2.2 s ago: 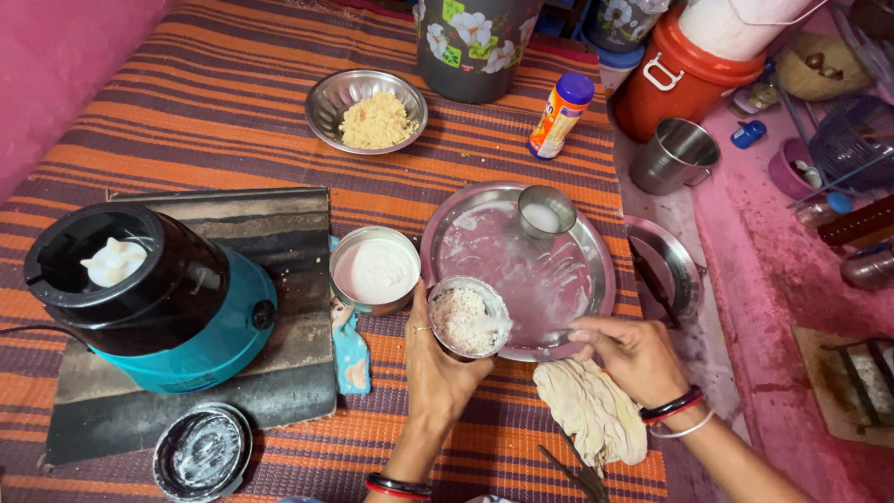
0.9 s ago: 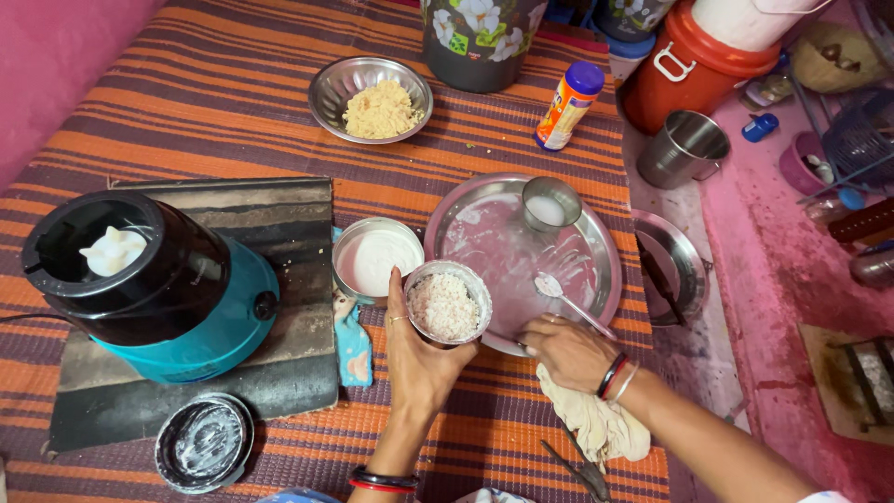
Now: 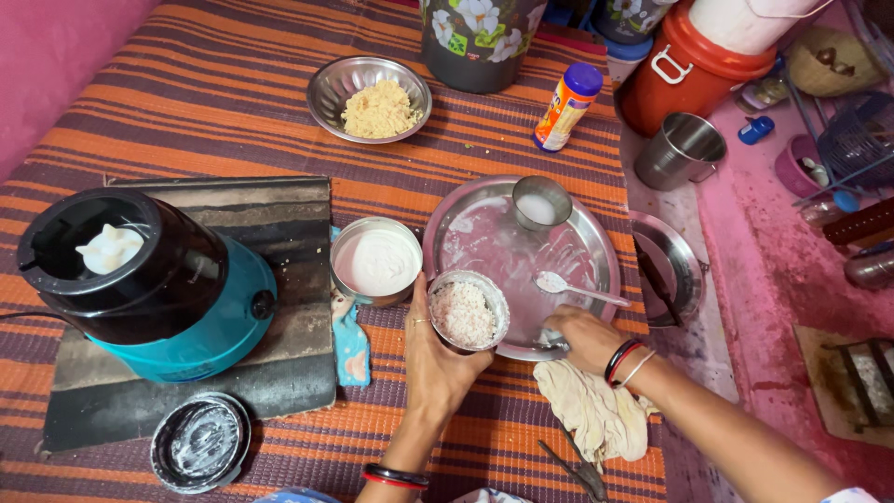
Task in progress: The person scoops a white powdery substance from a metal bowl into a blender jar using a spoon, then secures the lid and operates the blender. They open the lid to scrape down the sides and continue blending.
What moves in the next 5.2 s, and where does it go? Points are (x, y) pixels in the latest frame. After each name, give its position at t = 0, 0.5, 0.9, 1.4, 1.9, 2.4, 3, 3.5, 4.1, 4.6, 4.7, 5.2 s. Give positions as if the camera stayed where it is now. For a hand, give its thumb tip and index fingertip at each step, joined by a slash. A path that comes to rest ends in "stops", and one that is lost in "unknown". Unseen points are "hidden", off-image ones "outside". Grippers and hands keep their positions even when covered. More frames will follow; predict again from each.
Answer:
small steel blender jar: (467, 312) (469, 311) (470, 311) (465, 308) (464, 306) (466, 306) (465, 304) (467, 303) (469, 297) (500, 268) (499, 268) (492, 267)
metal spoon: (580, 291) (580, 291) (580, 291) (580, 291) (580, 291) (580, 291) (580, 291) (580, 291) (580, 291) (602, 293) (604, 286) (535, 268)
left hand: (490, 350)/(414, 275) (491, 348)/(418, 272) (491, 349)/(418, 271) (488, 344)/(415, 270) (490, 343)/(413, 269) (490, 342)/(416, 267) (489, 340)/(414, 266) (490, 339)/(417, 266) (498, 329)/(415, 260) (517, 305)/(454, 225) (516, 303)/(454, 228) (519, 317)/(528, 315)
right hand: (577, 344)/(545, 325) (559, 364)/(527, 343) (570, 351)/(556, 342) (564, 347)/(554, 344) (502, 315)/(501, 310) (580, 319)/(558, 318) (555, 350)/(547, 351) (581, 301)/(570, 299) (594, 284)/(582, 273) (582, 315)/(585, 310) (583, 312)/(585, 310) (526, 305)/(519, 298)

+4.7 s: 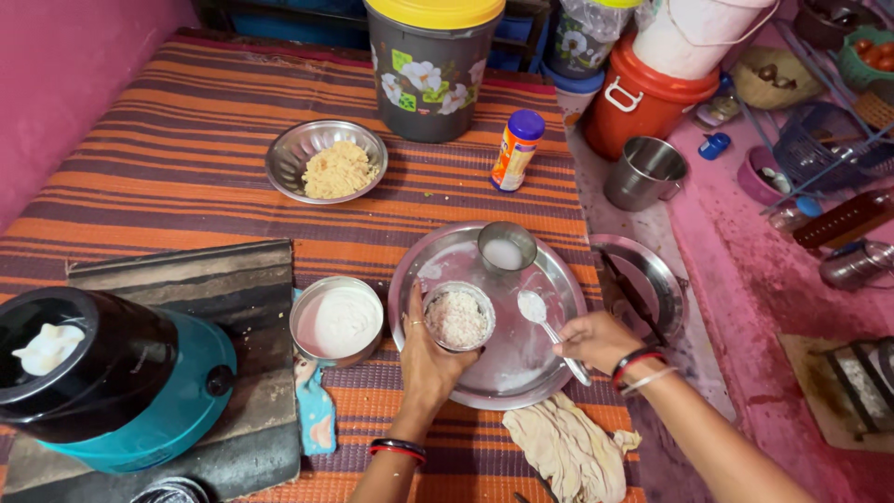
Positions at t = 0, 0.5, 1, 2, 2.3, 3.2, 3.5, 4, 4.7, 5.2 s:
metal spoon: (550, 333) (467, 326) (409, 357) (408, 348) (415, 349) (414, 340) (424, 347) (426, 348) (412, 313) (537, 255)
left hand: (480, 350)/(412, 281) (479, 368)/(490, 363) (416, 365)/(425, 371) (412, 365)/(425, 370) (411, 371)/(424, 375) (412, 354)/(420, 388) (419, 357)/(436, 385) (425, 362)/(434, 384) (414, 340)/(437, 361) (481, 343)/(439, 313)
right hand: (555, 349)/(558, 346) (490, 352)/(484, 344) (484, 348)/(423, 331) (445, 339)/(433, 316) (451, 336)/(440, 310) (490, 352)/(482, 313) (446, 380)/(426, 330) (457, 323)/(451, 298) (523, 331)/(515, 324) (545, 275)/(538, 278)

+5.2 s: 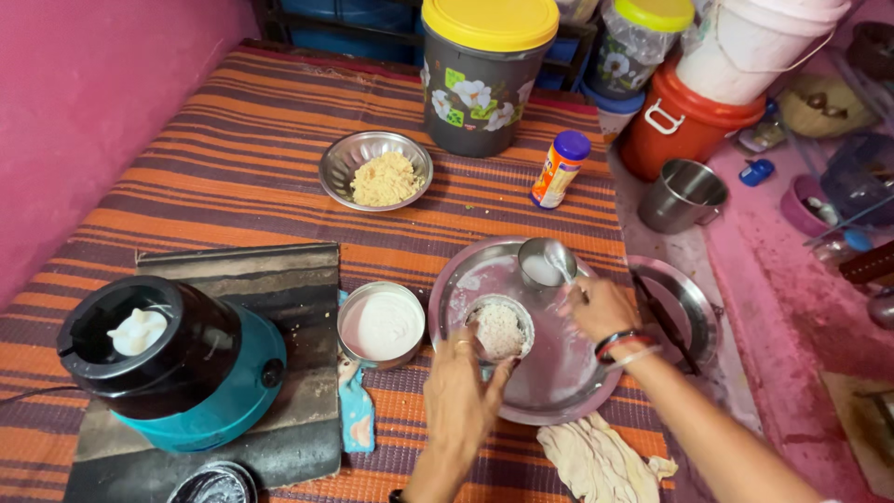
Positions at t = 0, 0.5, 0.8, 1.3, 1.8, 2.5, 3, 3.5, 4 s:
small steel blender jar: (499, 333) (497, 332) (495, 332) (479, 336) stops
metal spoon: (567, 274) (563, 302) (561, 319) (558, 347) (575, 331) (571, 357) (569, 346) (528, 317) (578, 326)
small steel bowl of milky water: (546, 264) (533, 262) (532, 279) (541, 327) stops
left hand: (513, 358)/(472, 326) (518, 374)/(460, 286) (510, 368)/(452, 287) (500, 365)/(436, 295) (540, 369)/(543, 375) (550, 358)/(525, 327) (541, 349)/(534, 347) (518, 376)/(519, 374) (545, 370)/(520, 346)
right hand: (574, 294)/(567, 296) (523, 290)/(542, 231) (529, 312)/(534, 250) (559, 352)/(577, 314) (606, 337)/(593, 329) (598, 364)/(591, 360) (604, 356)/(596, 354) (573, 324)/(561, 311) (614, 340)/(598, 325)

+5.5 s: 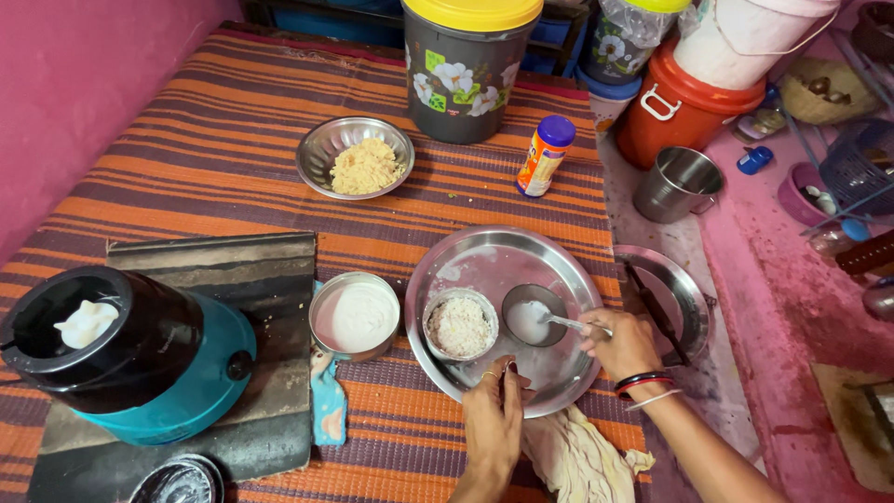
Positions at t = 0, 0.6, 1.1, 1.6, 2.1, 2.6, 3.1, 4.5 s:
small steel blender jar: (461, 326) (461, 326) (461, 327) (467, 325) (388, 365) outside outside outside
metal spoon: (564, 321) (546, 306) (552, 297) (555, 326) (547, 328) (538, 331) stops
black round jar lid: (177, 482) (177, 482) (177, 482) (177, 482) (177, 482) (177, 482) hidden (252, 436)
left hand: (509, 372)/(513, 357) (498, 372)/(500, 354) (481, 371)/(404, 320) (496, 350)/(417, 288) (441, 380)/(320, 323) (190, 478)/outside (228, 437)/(42, 460) (316, 436)/(223, 388)
right hand: (595, 330)/(582, 320) (587, 323)/(575, 315) (587, 311)/(579, 301) (571, 322)/(588, 317) (472, 273)/(466, 256) (271, 445)/(267, 436) (316, 380)/(315, 359) (223, 371)/(257, 369)

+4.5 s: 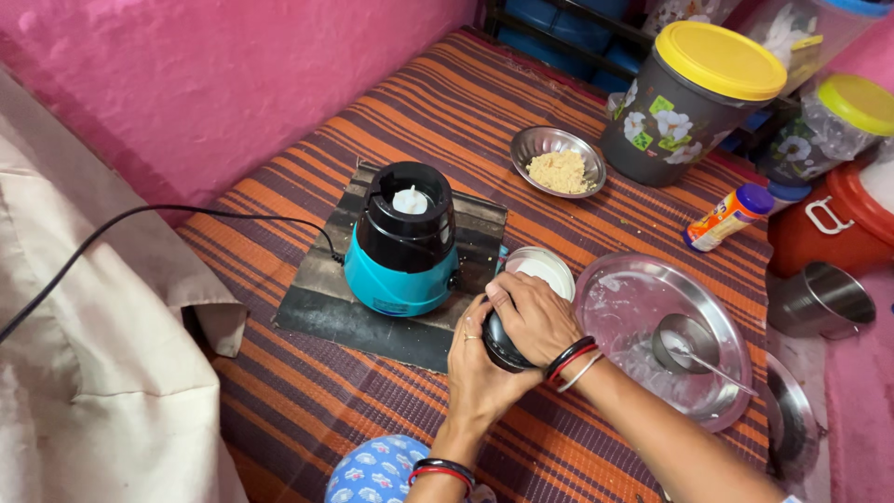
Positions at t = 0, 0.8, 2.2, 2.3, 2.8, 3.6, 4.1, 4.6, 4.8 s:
small steel blender jar: (500, 349) (511, 364) (486, 120) (490, 128) (505, 189) stops
black round jar lid: (507, 341) (528, 329) (426, 142) (434, 151) (432, 163) (449, 157) stops
left hand: (539, 364)/(491, 298) (553, 371)/(494, 298) (435, 189)/(408, 96) (444, 197)/(427, 116) (472, 218)/(427, 133) (473, 185)/(451, 128) stops
right hand: (492, 286)/(499, 297) (532, 289)/(508, 293) (450, 189)/(449, 101) (454, 198)/(452, 111) (473, 201)/(466, 138) (493, 237)/(481, 229) (466, 292)/(474, 307) (466, 295)/(474, 296) (462, 297)/(469, 295)

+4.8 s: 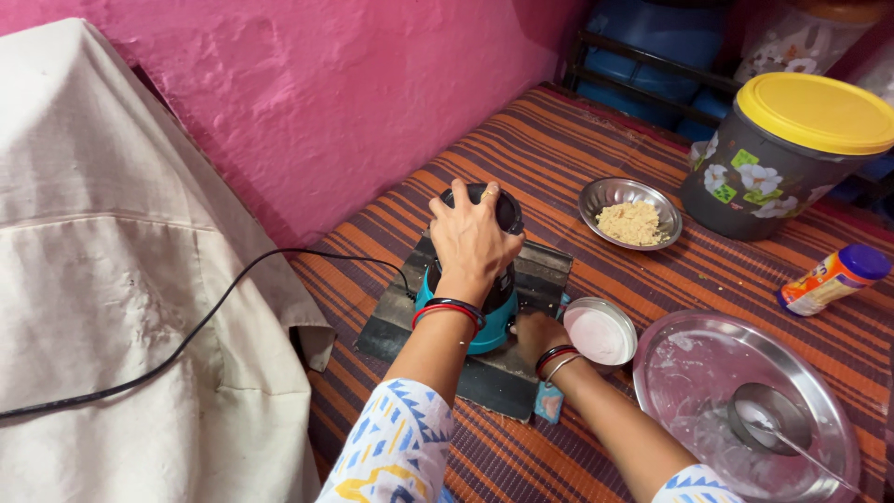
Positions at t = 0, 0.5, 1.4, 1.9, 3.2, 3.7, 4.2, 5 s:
metal spoon: (793, 446) (793, 446) (793, 446) (793, 446) hidden (687, 287) (535, 184) (522, 152)
black round jar lid: (487, 210) (488, 210) (486, 210) (489, 211) (483, 211) (490, 213) (487, 215) (446, 176)
left hand: (514, 235)/(494, 183) (514, 237)/(495, 183) (512, 238)/(495, 183) (515, 238)/(498, 184) (523, 235)/(490, 182) (520, 232)/(483, 186) (521, 234)/(482, 195) (450, 168)/(441, 169)
right hand: (513, 333)/(521, 331) (516, 326)/(521, 339) (514, 321)/(518, 342) (517, 330)/(525, 339) (821, 429)/(818, 419) (686, 316)/(671, 319) (531, 201)/(532, 212) (529, 179)/(523, 192)

